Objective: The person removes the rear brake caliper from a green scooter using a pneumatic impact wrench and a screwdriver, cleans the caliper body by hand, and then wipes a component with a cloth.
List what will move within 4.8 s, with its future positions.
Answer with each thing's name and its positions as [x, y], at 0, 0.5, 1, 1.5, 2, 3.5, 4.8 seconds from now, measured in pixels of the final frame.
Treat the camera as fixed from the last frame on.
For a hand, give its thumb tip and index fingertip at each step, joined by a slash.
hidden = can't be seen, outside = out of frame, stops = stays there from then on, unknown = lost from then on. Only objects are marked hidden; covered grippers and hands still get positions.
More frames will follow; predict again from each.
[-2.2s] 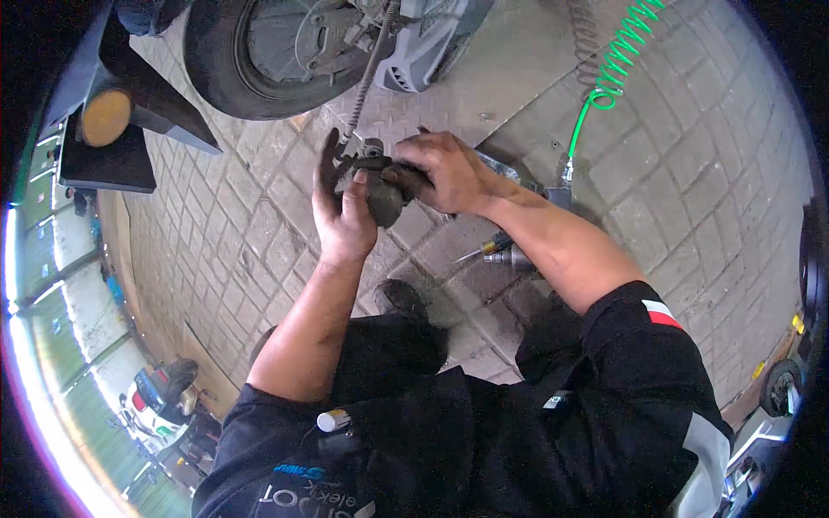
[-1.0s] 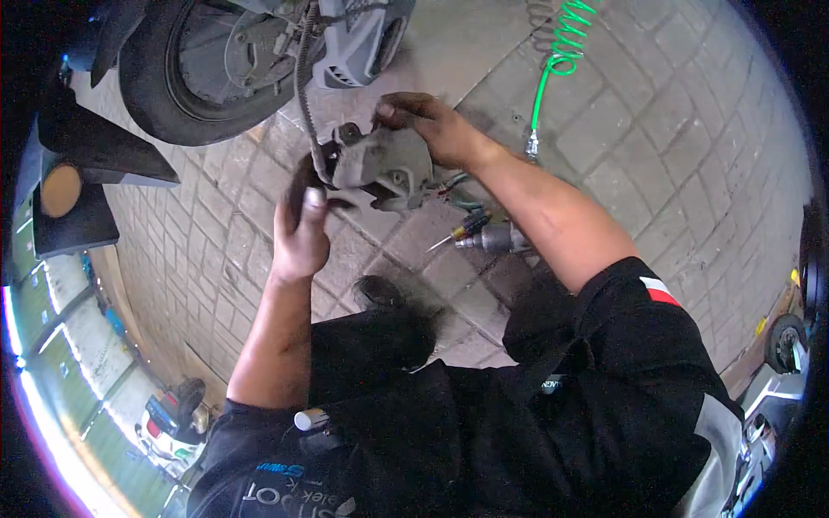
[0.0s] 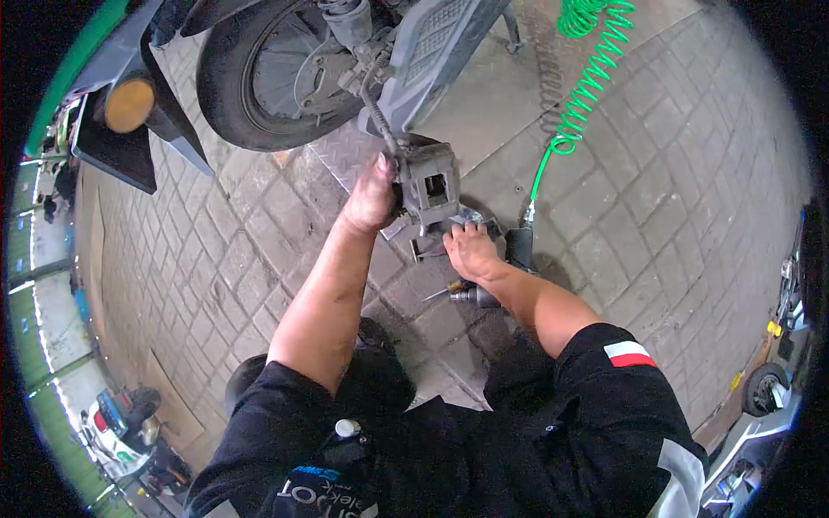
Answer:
grey brake caliper with hose: [430, 184] [418, 167] [423, 158] [424, 156] [404, 162] [403, 159] [404, 166]
dark-handled metal pliers: [438, 246] [468, 225] [527, 110] [502, 153] [443, 174] [468, 193] [460, 190]
left hand: [383, 154]/[425, 147] [361, 118]/[408, 120] [363, 118]/[412, 110] [363, 121]/[411, 111] [347, 127]/[406, 112] [341, 127]/[398, 110] [349, 120]/[404, 120]
right hand: [452, 244]/[454, 242] [469, 234]/[468, 214] [535, 115]/[522, 82] [474, 161]/[472, 134] [459, 169]/[453, 146] [462, 186]/[453, 148] [470, 206]/[434, 168]

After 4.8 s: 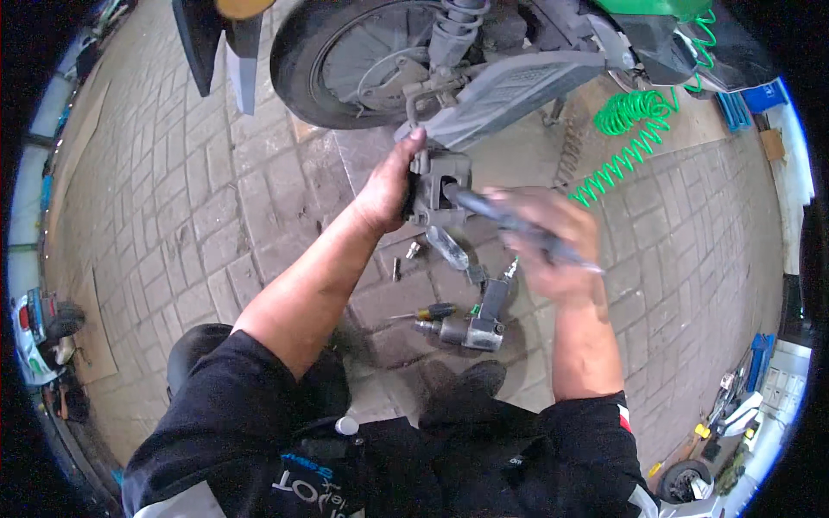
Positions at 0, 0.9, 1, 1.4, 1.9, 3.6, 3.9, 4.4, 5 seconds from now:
grey brake caliper with hose: [443, 188] [431, 196] [437, 192] [431, 215] [431, 230] [423, 166] stops
dark-handled metal pliers: [518, 225] [507, 259] [487, 235] [521, 236] [442, 284] hidden hidden [453, 264] [453, 264]
dark caliper mounting bracket: hidden hidden hidden hidden hidden [391, 248] [404, 248] [411, 243] [433, 198]
worn grey brake pads: hidden hidden hidden hidden hidden hidden [417, 248] [445, 218] [456, 205]
left hand: [409, 126]/[450, 147] [398, 130]/[444, 152] [402, 134]/[449, 157] [396, 146]/[447, 168] [430, 193]/[446, 198] [394, 233]/[409, 231] [409, 237]/[427, 229] [414, 228]/[426, 218] [448, 199]/[448, 197]
right hand: [501, 242]/[491, 200] [488, 252]/[472, 212] [485, 256]/[467, 218] [511, 245]/[506, 207] [432, 277]/[443, 277] [398, 263]/[414, 224] [407, 260]/[419, 230] [442, 240]/[451, 226] [453, 212]/[452, 211]

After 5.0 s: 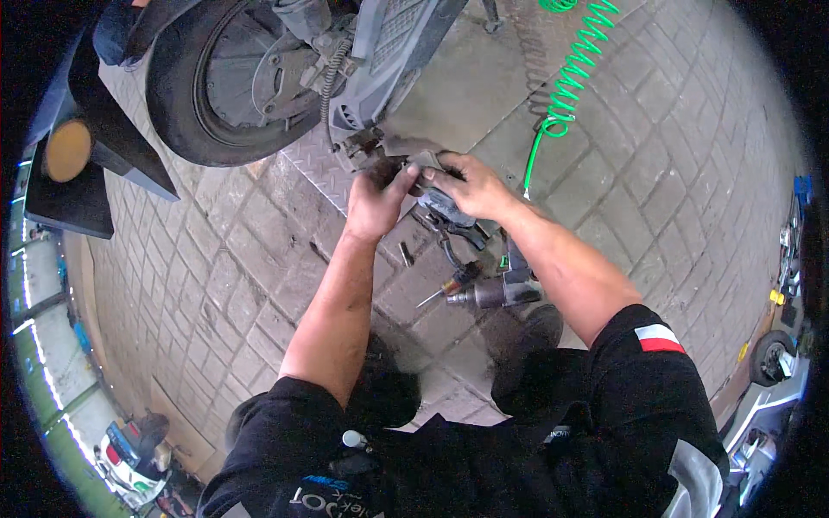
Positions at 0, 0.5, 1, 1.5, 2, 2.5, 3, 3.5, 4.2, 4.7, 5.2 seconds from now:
dark caliper mounting bracket: [395, 172] [392, 166] [390, 173] [432, 166] [478, 194] [472, 197] [480, 185] [473, 195] [459, 206] [468, 191] [465, 202]
worn grey brake pads: [425, 167] [423, 157] [428, 164] [472, 162] [515, 183] [515, 183] [525, 176] [520, 179] [516, 182] [516, 177] [516, 187]
left hand: [410, 166]/[412, 162] [417, 157]/[400, 166] [416, 166]/[406, 175] [461, 154]/[451, 157] [510, 193]/[493, 184] [501, 214]/[472, 181] [498, 198]/[480, 169] [501, 210]/[476, 186] [492, 216]/[469, 201] [498, 204]/[474, 184] [495, 212]/[473, 196]
right hand: [423, 176]/[426, 173] [427, 160]/[429, 159] [434, 156]/[428, 157] [481, 169]/[479, 168] [522, 196]/[535, 200] [528, 202]/[536, 190] [531, 197]/[545, 180] [528, 202]/[544, 194] [522, 209]/[534, 204] [526, 197]/[538, 192] [525, 207]/[547, 203]

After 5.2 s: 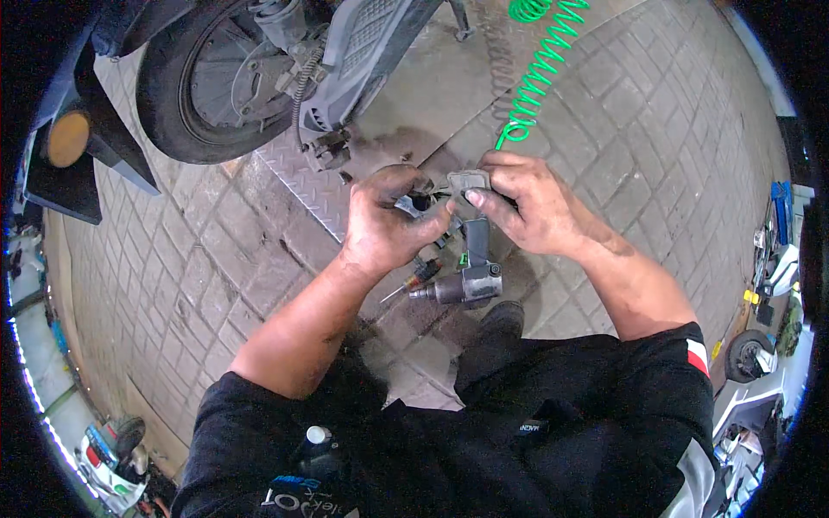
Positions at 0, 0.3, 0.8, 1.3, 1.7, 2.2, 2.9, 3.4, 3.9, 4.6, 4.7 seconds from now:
dark caliper mounting bracket: [420, 197] [418, 200] [421, 184] [425, 197] [424, 191] [362, 194] [363, 207] [349, 253] [352, 233] [267, 477] [118, 444]
worn grey brake pads: [468, 183] [462, 189] [459, 187] [455, 192] [446, 196] [439, 187] [450, 199] [458, 222] [448, 219] outside [703, 497]
left hand: [448, 206]/[427, 191] [443, 206]/[423, 198] [441, 205]/[421, 181] [437, 210]/[416, 191] [423, 200]/[403, 196] [369, 198]/[355, 196] [372, 201]/[371, 210] [352, 263]/[342, 258] [365, 237]/[363, 240] [254, 484]/[279, 455] [101, 473]/[150, 415]
right hand: [474, 200]/[497, 198] [469, 202]/[493, 200] [467, 200]/[471, 183] [465, 207]/[462, 187] [459, 209]/[460, 193] [456, 197]/[469, 187] [448, 206]/[446, 205] [453, 237]/[453, 231] [450, 237]/[452, 233] [632, 479]/[572, 400] [658, 458]/[627, 401]

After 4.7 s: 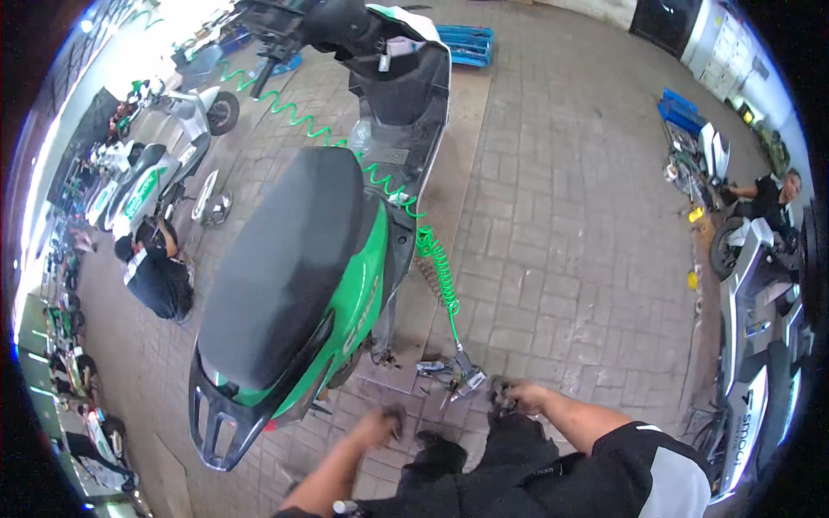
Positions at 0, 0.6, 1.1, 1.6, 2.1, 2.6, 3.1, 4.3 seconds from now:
dark caliper mounting bracket: [394, 420] [264, 285] [244, 301] [265, 303] [301, 275] [484, 420] [515, 431] [579, 349]
worn grey brake pads: [501, 396] [449, 191] [395, 132] [395, 132] hidden hidden hidden hidden
small shiny plastic parts packet: hidden hidden [402, 172] [411, 194] [483, 286] [514, 385] [536, 398] [599, 317]
left hand: [393, 421]/[397, 416] [265, 278]/[260, 268] [252, 294]/[233, 293] [268, 296]/[253, 294] [304, 273]/[304, 265] [513, 407]/[492, 401] [537, 415]/[533, 413] [593, 328]/[592, 331]
right hand: [503, 395]/[495, 387] [451, 199]/[452, 197] [404, 177]/[395, 166] [419, 197]/[412, 187] [482, 279]/[475, 290] [525, 399]/[511, 393] [553, 408]/[518, 389] [613, 327]/[582, 314]

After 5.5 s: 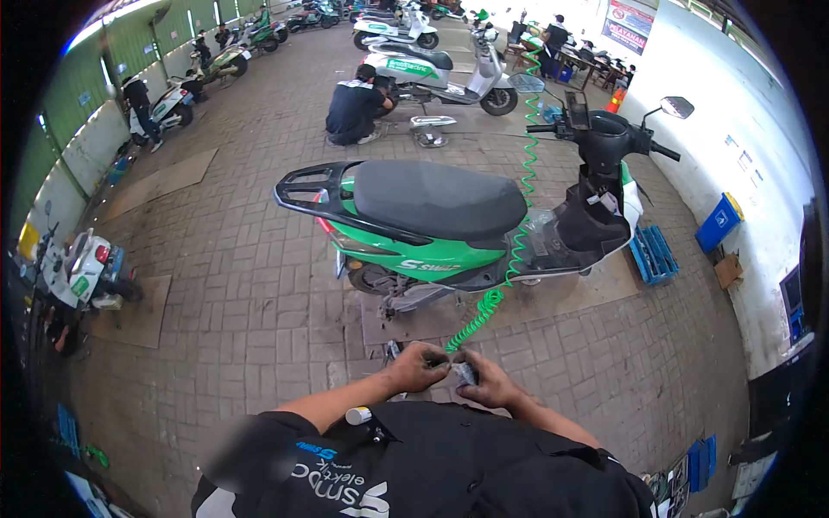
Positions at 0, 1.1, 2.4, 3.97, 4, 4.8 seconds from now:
dark caliper mounting bracket: [434, 360] [425, 345] [426, 351] [427, 349] [425, 352] [438, 360]
small shiny plastic parts packet: [464, 374] [465, 365] [461, 363] [478, 352] [475, 354] [464, 370]
left hand: [448, 368]/[448, 365] [446, 353]/[441, 353] [445, 358]/[442, 345] [453, 361]/[453, 352] stops
right hand: [459, 390]/[458, 360] [461, 380]/[460, 359] [462, 357]/[461, 347] [467, 351]/[474, 338] [466, 352]/[473, 339] [461, 370]/[459, 360]

